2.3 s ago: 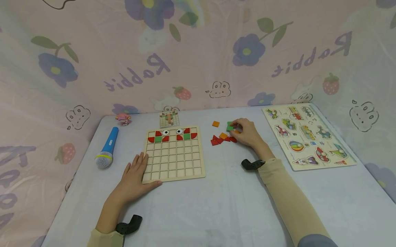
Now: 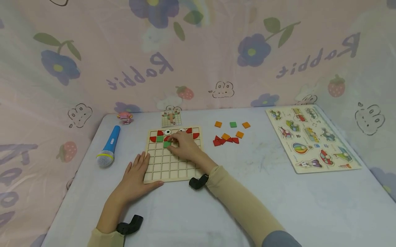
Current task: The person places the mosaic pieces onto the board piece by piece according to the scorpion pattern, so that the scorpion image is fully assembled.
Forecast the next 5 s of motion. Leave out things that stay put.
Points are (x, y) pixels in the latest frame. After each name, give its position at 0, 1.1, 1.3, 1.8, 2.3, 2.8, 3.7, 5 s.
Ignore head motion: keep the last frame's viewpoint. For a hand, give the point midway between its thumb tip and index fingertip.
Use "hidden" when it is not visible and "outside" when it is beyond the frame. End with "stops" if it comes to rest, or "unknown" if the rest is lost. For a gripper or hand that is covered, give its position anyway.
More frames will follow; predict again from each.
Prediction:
red quarter-circle tile: (236, 141) (236, 141) (236, 141) (236, 141) (236, 141) (236, 140) (237, 139) (170, 146)
right hand: (168, 146) (169, 140) (172, 136) (208, 133) (240, 136) (240, 141) (240, 141) (172, 148)

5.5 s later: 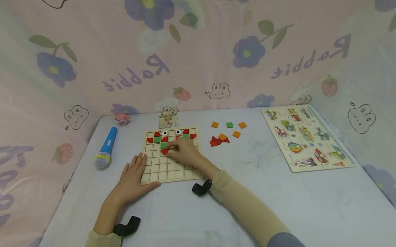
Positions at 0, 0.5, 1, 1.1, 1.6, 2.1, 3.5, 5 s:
right hand: (166, 153) (166, 152) (166, 153) (166, 153) (170, 145) (198, 130) (240, 136) (234, 125)

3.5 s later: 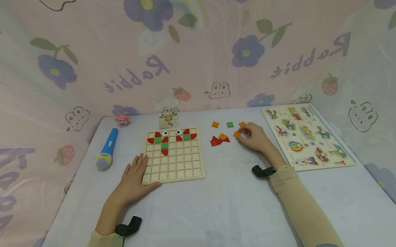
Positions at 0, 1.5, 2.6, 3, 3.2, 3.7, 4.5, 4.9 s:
green square tile: (230, 124) (229, 124) (181, 132) (177, 139) (180, 141) stops
right hand: (240, 135) (234, 124) (185, 134) (180, 142) (181, 143) (183, 145) (182, 144) (183, 141)

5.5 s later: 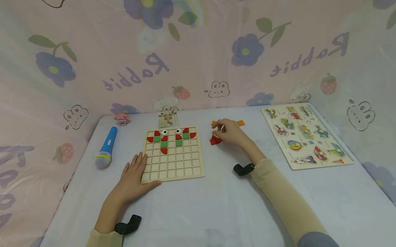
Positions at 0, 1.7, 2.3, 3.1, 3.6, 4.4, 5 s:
red quarter-circle tile: (214, 142) (216, 147) (215, 148) (214, 148) (206, 139) (180, 148) (179, 150)
right hand: (214, 132) (221, 146) (217, 149) (215, 151) (206, 142) (179, 150) (179, 150)

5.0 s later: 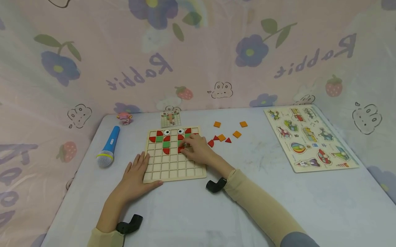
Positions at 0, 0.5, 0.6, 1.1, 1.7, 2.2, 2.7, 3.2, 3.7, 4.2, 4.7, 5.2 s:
orange square tile: (217, 124) (217, 124) (217, 124) (217, 124) (218, 124) (218, 124) (214, 126) (199, 128) (175, 137) stops
right hand: (181, 150) (193, 135) (201, 130) (218, 124) (221, 124) (221, 125) (217, 126) (201, 130) (177, 138) (176, 138) (174, 138) (178, 135)

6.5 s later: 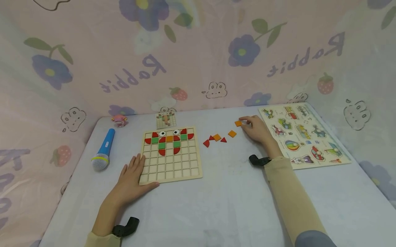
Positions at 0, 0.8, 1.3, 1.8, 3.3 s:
orange square tile: (238, 123) (239, 124) (234, 118) (202, 128) (169, 144)
right hand: (243, 122) (244, 124) (238, 120) (206, 129) (172, 144)

